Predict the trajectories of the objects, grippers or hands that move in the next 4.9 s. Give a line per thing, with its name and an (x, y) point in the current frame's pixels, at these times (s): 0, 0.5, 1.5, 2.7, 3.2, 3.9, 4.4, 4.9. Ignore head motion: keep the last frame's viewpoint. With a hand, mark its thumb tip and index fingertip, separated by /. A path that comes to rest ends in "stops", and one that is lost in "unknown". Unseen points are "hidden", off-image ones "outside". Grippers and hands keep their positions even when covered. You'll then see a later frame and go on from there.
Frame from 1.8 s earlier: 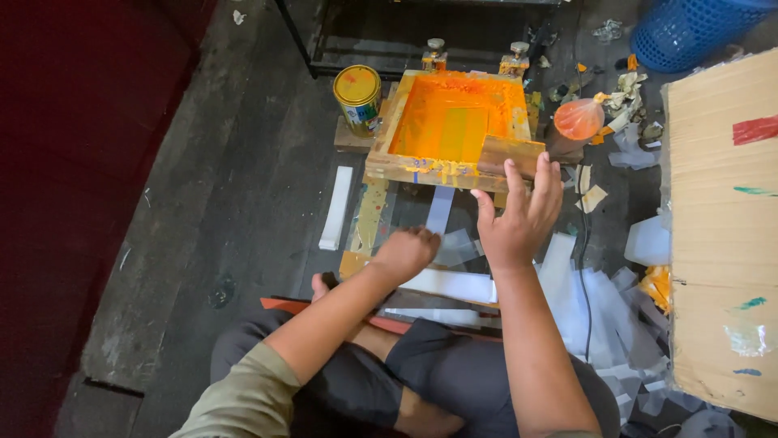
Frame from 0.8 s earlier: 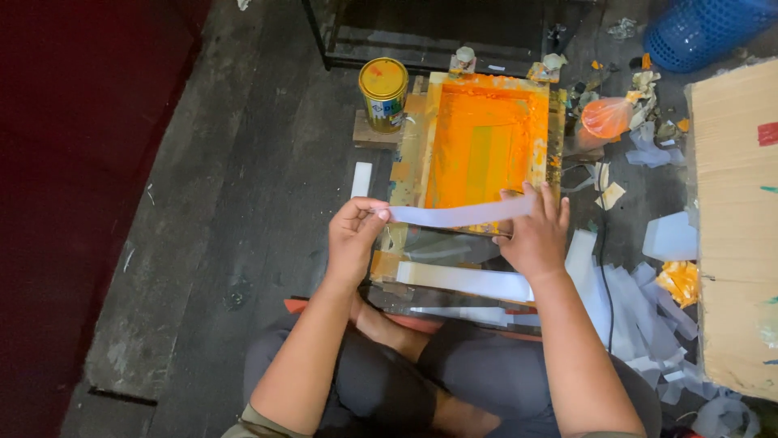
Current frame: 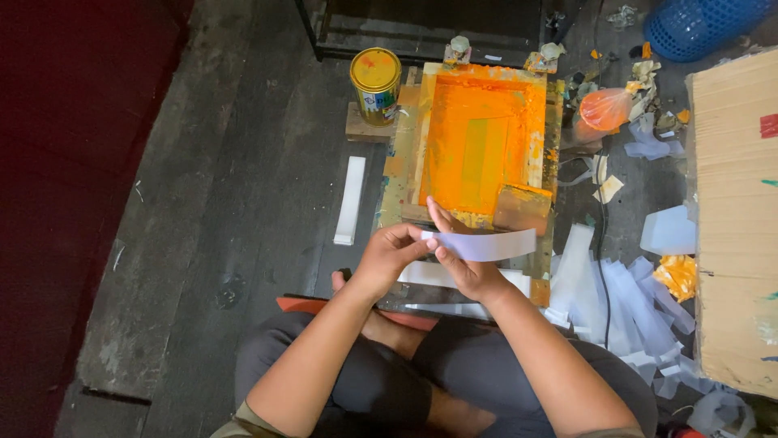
translucent white plastic strip: (480, 247) (480, 246) (442, 206) (397, 229) (379, 262) (398, 259) (444, 247) (463, 231)
left hand: (433, 246)/(430, 241) (439, 254)/(440, 253) (379, 202)/(382, 205) (405, 235)/(419, 190) (442, 257)/(455, 217) (429, 247)/(451, 245) (425, 242)/(446, 239) (406, 232)/(415, 240)
right hand: (438, 248)/(430, 203) (437, 249)/(416, 223) (502, 213)/(479, 191) (460, 231)/(461, 219) (427, 263)/(428, 251) (456, 262)/(453, 248) (503, 244)/(498, 235) (531, 238)/(529, 228)

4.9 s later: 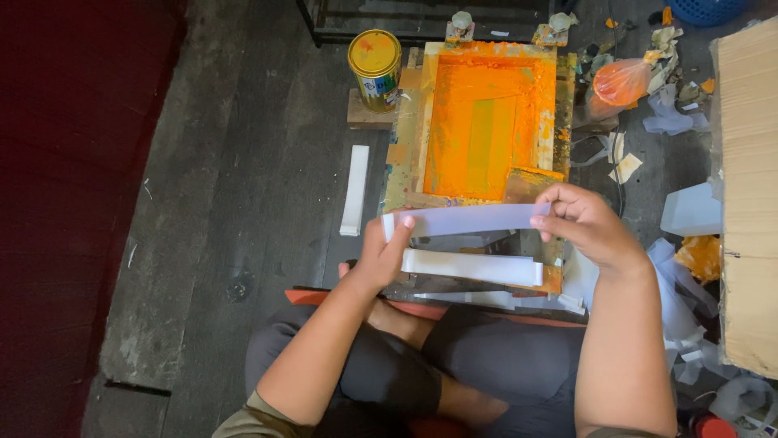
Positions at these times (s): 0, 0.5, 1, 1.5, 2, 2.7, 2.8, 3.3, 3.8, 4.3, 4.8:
translucent white plastic strip: (467, 219) (467, 200) (463, 192) (470, 190) (505, 225) (499, 228) (496, 225) (433, 206) (425, 194) (402, 213) (397, 227)
left hand: (407, 222)/(416, 229) (392, 200)/(394, 195) (381, 209)/(393, 187) (390, 202)/(383, 185) (428, 232)/(428, 209) (421, 221)/(430, 223) (400, 204)/(414, 214) (332, 184)/(358, 198) (345, 181)/(353, 177) (423, 221)/(426, 187) (439, 212)/(425, 220)
right hand: (538, 224)/(537, 214) (538, 204)/(536, 193) (537, 194)/(528, 190) (536, 197)/(548, 162) (480, 225)/(463, 176) (471, 228)/(444, 195) (479, 222)/(451, 191) (505, 205)/(475, 179) (490, 201)/(491, 189) (473, 214)/(469, 202) (459, 222)/(454, 210)

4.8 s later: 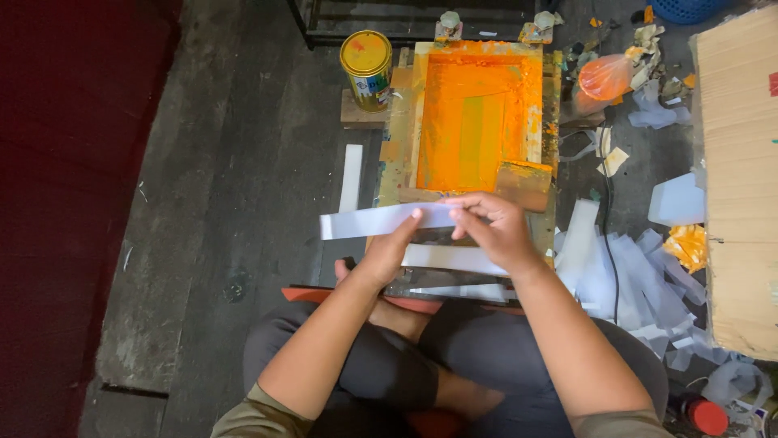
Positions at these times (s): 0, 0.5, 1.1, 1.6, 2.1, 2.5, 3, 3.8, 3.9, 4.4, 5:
translucent white plastic strip: (389, 220) (456, 190) (461, 184) (463, 183) (470, 180) (475, 180) (489, 197) (508, 212) (501, 213) (435, 205) (420, 191)
left hand: (430, 205)/(417, 214) (391, 190)/(412, 193) (390, 192)/(394, 177) (385, 195)/(391, 185) (384, 202)/(393, 182) (398, 199)/(394, 180) (409, 207)/(408, 188) (426, 219)/(435, 212) (413, 206)/(425, 207) (348, 185)/(370, 201) (363, 184)/(353, 175)
right hand: (450, 214)/(445, 202) (529, 185)/(527, 171) (535, 181)/(533, 170) (537, 181)/(533, 173) (539, 185)/(539, 174) (542, 183)/(559, 151) (504, 207)/(494, 170) (464, 220)/(452, 203) (466, 217)/(454, 200) (475, 209)/(465, 192) (481, 200)/(478, 173)

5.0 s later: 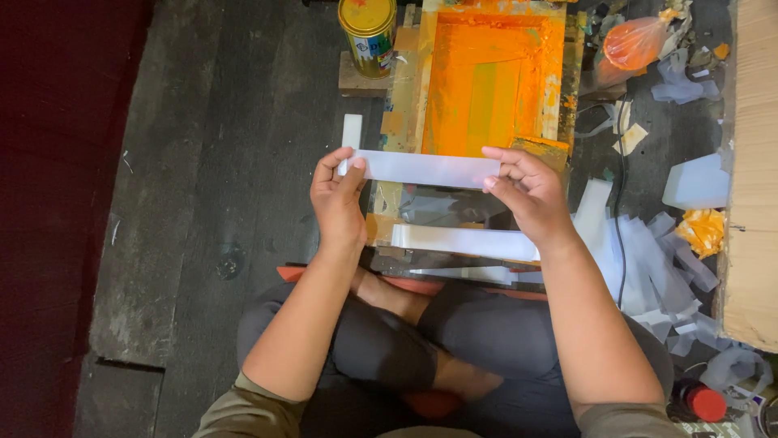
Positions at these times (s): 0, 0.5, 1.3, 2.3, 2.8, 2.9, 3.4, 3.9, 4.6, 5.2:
translucent white plastic strip: (423, 169) (414, 170) (388, 187) (326, 138) (331, 129) (339, 142) (351, 155) (351, 149) (333, 157) (333, 157)
left hand: (362, 160)/(350, 150) (360, 162)/(366, 134) (421, 195)/(422, 178) (267, 166)/(260, 162) (314, 183)/(327, 182) (325, 181)/(333, 183) (346, 196)/(347, 196) (362, 209)/(364, 174) (366, 204)/(353, 163) (342, 193)/(309, 150)
right hand: (489, 181)/(487, 151) (485, 177)/(490, 156) (460, 209)/(460, 205) (399, 125)/(405, 120) (344, 78)/(336, 72) (350, 90)/(344, 88) (371, 115)/(367, 114) (363, 125)/(352, 97) (346, 142)/(322, 98) (479, 242)/(468, 198)

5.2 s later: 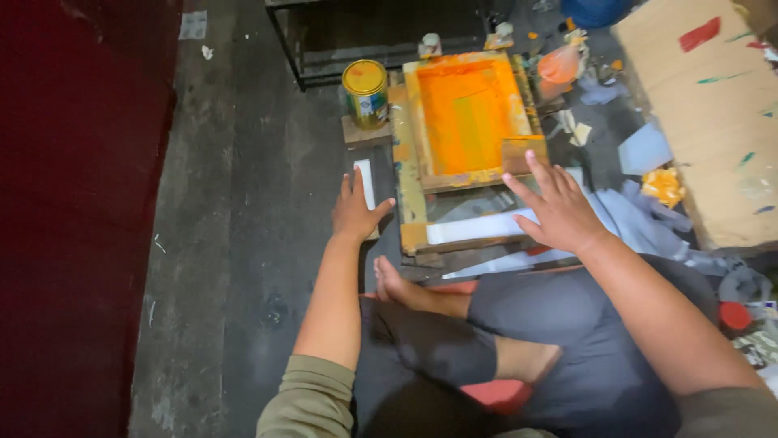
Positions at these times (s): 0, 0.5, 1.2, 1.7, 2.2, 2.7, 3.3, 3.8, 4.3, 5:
translucent white plastic strip: (480, 227) (480, 227) (491, 217) (502, 208) (518, 176) (501, 156) (524, 182) (514, 181) (474, 155) (468, 155)
left hand: (391, 200)/(355, 170) (455, 240)/(448, 197) (443, 221)/(432, 203) (451, 217)/(438, 196) (461, 189)/(449, 174) (449, 180)/(438, 166) (471, 194)/(457, 181) (457, 189)/(443, 178) (416, 166)/(408, 161) (408, 161)/(400, 157)
right hand: (515, 216)/(505, 176) (527, 233)/(522, 194) (532, 226)/(526, 202) (542, 217)/(540, 192) (556, 187)/(564, 163) (527, 154)/(528, 146) (482, 180)/(468, 174) (485, 179)/(472, 176) (530, 149)/(520, 143) (527, 151)/(519, 144)

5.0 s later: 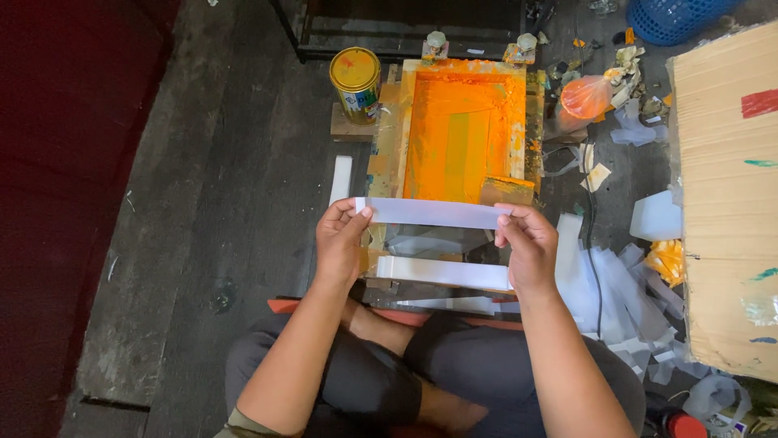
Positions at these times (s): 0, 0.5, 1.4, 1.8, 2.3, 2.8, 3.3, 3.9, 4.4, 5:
translucent white plastic strip: (433, 213) (401, 228) (386, 241) (410, 228) (439, 211) (438, 211) (442, 213) (446, 213) (461, 223) (490, 248)
left hand: (368, 210)/(361, 202) (401, 238)/(411, 203) (423, 245)/(417, 243) (402, 226)/(403, 225) (373, 208)/(376, 203) (370, 209)/(369, 204) (366, 217)/(373, 212) (384, 216)/(376, 203) (394, 222)/(387, 210) (426, 260)/(431, 239)
right hand: (503, 216)/(498, 204) (475, 232)/(471, 220) (453, 249)/(447, 234) (478, 237)/(473, 223) (507, 222)/(502, 211) (508, 224)/(501, 213) (520, 236)/(506, 218) (496, 221)/(514, 194) (505, 233)/(496, 197) (457, 256)/(444, 229)

